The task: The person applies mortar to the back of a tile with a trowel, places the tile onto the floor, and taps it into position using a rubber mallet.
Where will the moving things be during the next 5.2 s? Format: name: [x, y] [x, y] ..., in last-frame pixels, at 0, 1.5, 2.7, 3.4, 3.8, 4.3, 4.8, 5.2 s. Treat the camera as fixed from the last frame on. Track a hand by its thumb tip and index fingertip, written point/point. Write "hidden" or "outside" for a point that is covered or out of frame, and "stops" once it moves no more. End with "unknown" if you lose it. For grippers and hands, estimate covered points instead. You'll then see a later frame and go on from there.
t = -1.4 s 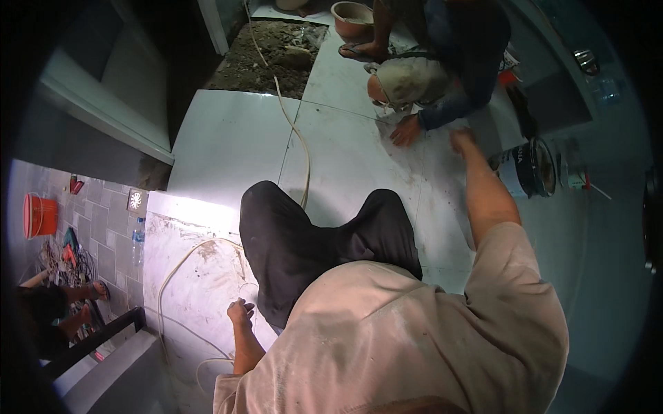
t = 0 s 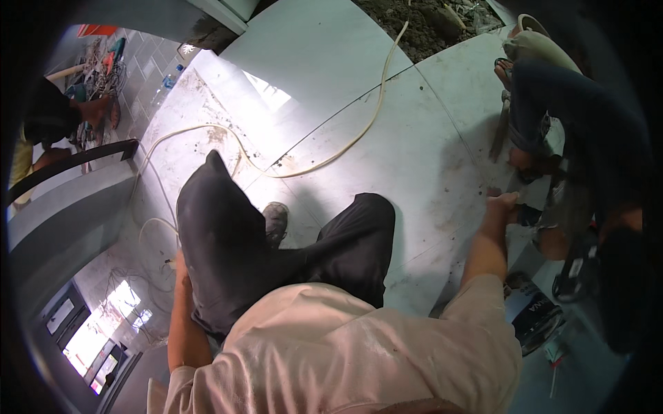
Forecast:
rubber mallet with wooden handle: [521, 214] [406, 203] [225, 65] [270, 83] [301, 126] [298, 60] [228, 60] [255, 85]
left hand: [190, 239]/[198, 241] [258, 134]/[234, 104] [262, 135]/[236, 102] [261, 130]/[236, 101] [255, 136]/[232, 105] [264, 131]/[240, 99] [262, 131]/[239, 100] [256, 134]/[233, 104]
right hand: [502, 192]/[492, 192] [404, 198]/[403, 198] [236, 79]/[249, 79] [289, 107]/[303, 109] [320, 150]/[329, 150] [288, 100]/[294, 115] [239, 82]/[252, 87] [267, 103]/[280, 105]

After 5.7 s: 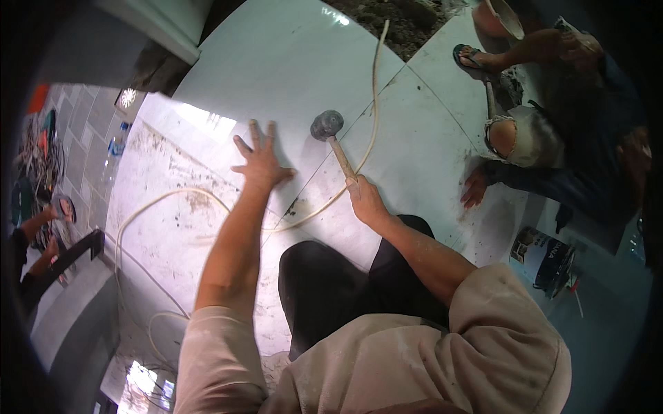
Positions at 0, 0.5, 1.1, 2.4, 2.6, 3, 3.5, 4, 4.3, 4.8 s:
rubber mallet with wooden handle: [335, 144] [349, 92] [236, 101] [176, 117] [180, 112] [308, 149] [296, 178] [215, 97] [164, 91] [246, 123]
left hand: [291, 177]/[267, 126] [314, 173]/[285, 121] [243, 184]/[202, 157] [228, 173]/[216, 164] [222, 174]/[216, 168] [235, 185]/[221, 178] [238, 180]/[219, 168] [226, 171]/[217, 160] [227, 171]/[214, 161] [231, 173]/[219, 163]
right hand: [347, 180]/[354, 183] [362, 127]/[369, 130] [262, 132]/[274, 132] [201, 126]/[217, 128] [212, 133]/[229, 130] [311, 187]/[321, 181] [327, 199]/[336, 194] [250, 136]/[263, 134] [189, 125]/[206, 124] [273, 147]/[286, 144]

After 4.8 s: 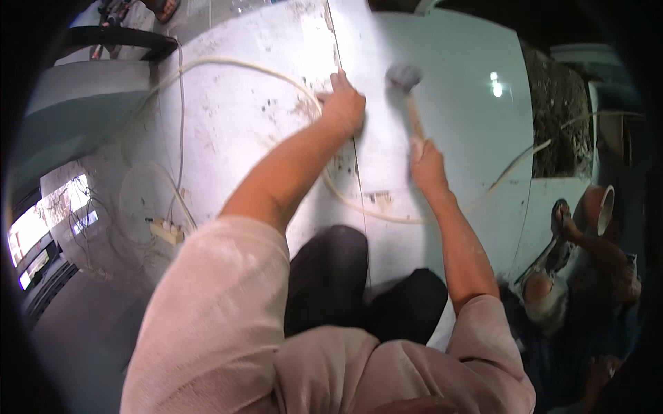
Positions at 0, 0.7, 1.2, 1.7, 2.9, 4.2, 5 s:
rubber mallet with wooden handle: [409, 98] [398, 154] [475, 56] [504, 94] [400, 9] [440, 28] [400, 164]
left hand: [347, 117]/[344, 98] [340, 125]/[337, 102] [339, 132]/[333, 102] [338, 128]/[332, 100] [348, 113]/[343, 99] [371, 115]/[371, 93] [354, 136]/[346, 100]
right hand: [412, 139]/[419, 145] [403, 196]/[410, 199] [448, 98]/[445, 106] [492, 111]/[487, 122] [392, 71]/[392, 79] [415, 71]/[411, 88] [410, 209]/[417, 211]

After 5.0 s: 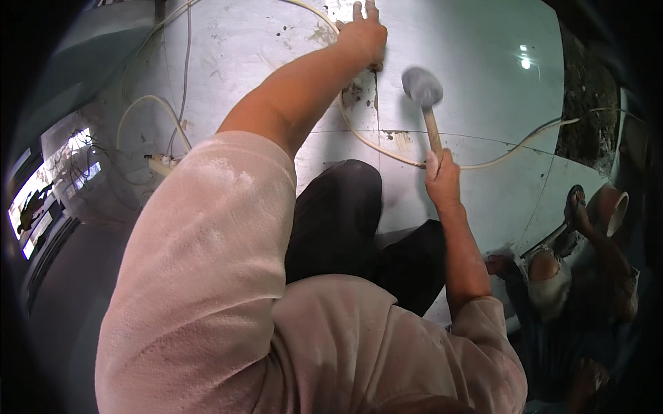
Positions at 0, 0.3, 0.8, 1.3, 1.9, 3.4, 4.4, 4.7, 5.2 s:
rubber mallet with wooden handle: [427, 107] [435, 92] [446, 135] [447, 240] [463, 241] outside [475, 60] [471, 61] [469, 61]
cream electrical cable: [360, 138] [360, 138] [360, 138] [378, 173] [342, 137] stops
left hand: [381, 70]/[376, 34] [366, 69]/[363, 37] [358, 68]/[359, 32] [330, 138]/[326, 131] [377, 39]/[370, 6] [382, 45]/[375, 17] [385, 6]/outside outside outside
right hand: [432, 155]/[439, 160] [427, 154]/[431, 157] [454, 187]/[459, 191] [445, 250]/[451, 249] [457, 251]/[460, 250] outside/[404, 13] [462, 89]/[476, 93] stops

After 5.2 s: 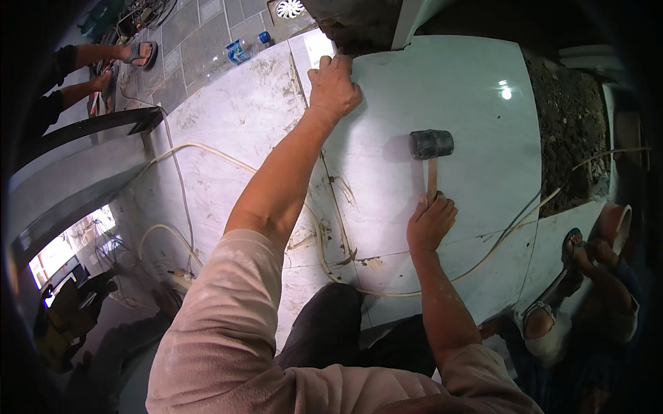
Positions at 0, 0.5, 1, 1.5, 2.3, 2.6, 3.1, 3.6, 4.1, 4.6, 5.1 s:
rubber mallet with wooden handle: [432, 161] [431, 163] [430, 164] [433, 165] [431, 161] [431, 149] [443, 164] [444, 166] [444, 164] [439, 164] [414, 141]
clear plastic water bottle with blue label: [232, 55] [232, 55] [232, 55] [232, 55] [232, 55] [232, 55] [232, 55] [232, 55] [225, 59] [195, 69] [197, 84]
left hand: [349, 81]/[348, 66] [336, 54]/[340, 55] [342, 54]/[348, 55] [351, 56]/[352, 53] [396, 66]/[386, 56] [494, 119]/[484, 91] [312, 33]/[320, 15] [321, 32]/[333, 26] [299, 38]/[307, 30] [253, 28]/[254, 28] [518, 99]/[494, 66]

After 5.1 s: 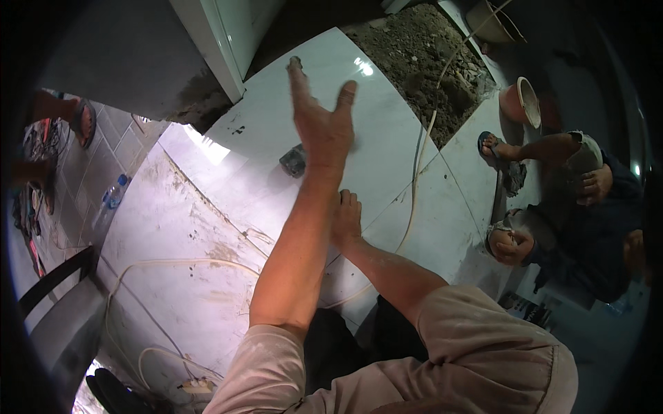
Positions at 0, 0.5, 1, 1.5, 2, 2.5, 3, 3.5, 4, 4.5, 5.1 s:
rubber mallet with wooden handle: [295, 164] [314, 167] [239, 118] [215, 146] [198, 129] [283, 195] [317, 248] [344, 257] [315, 274] [314, 263] [424, 219]
left hand: [335, 79]/[307, 68] [261, 243]/[231, 208] [262, 221]/[241, 193] [250, 229]/[231, 205] [269, 243]/[234, 205] [261, 237]/[230, 203] [261, 244]/[229, 210] [266, 248]/[227, 209] [263, 244]/[226, 211] [264, 244]/[225, 207] [324, 287]/[297, 272]
right hand: [327, 206]/[335, 196] [325, 204]/[330, 194] [257, 176]/[255, 169] [232, 180]/[233, 180] [225, 175]/[236, 182] [314, 239]/[319, 236] [344, 279]/[351, 273] [347, 281]/[353, 278] [339, 296]/[343, 297] [342, 297]/[346, 293] [427, 252]/[432, 249]

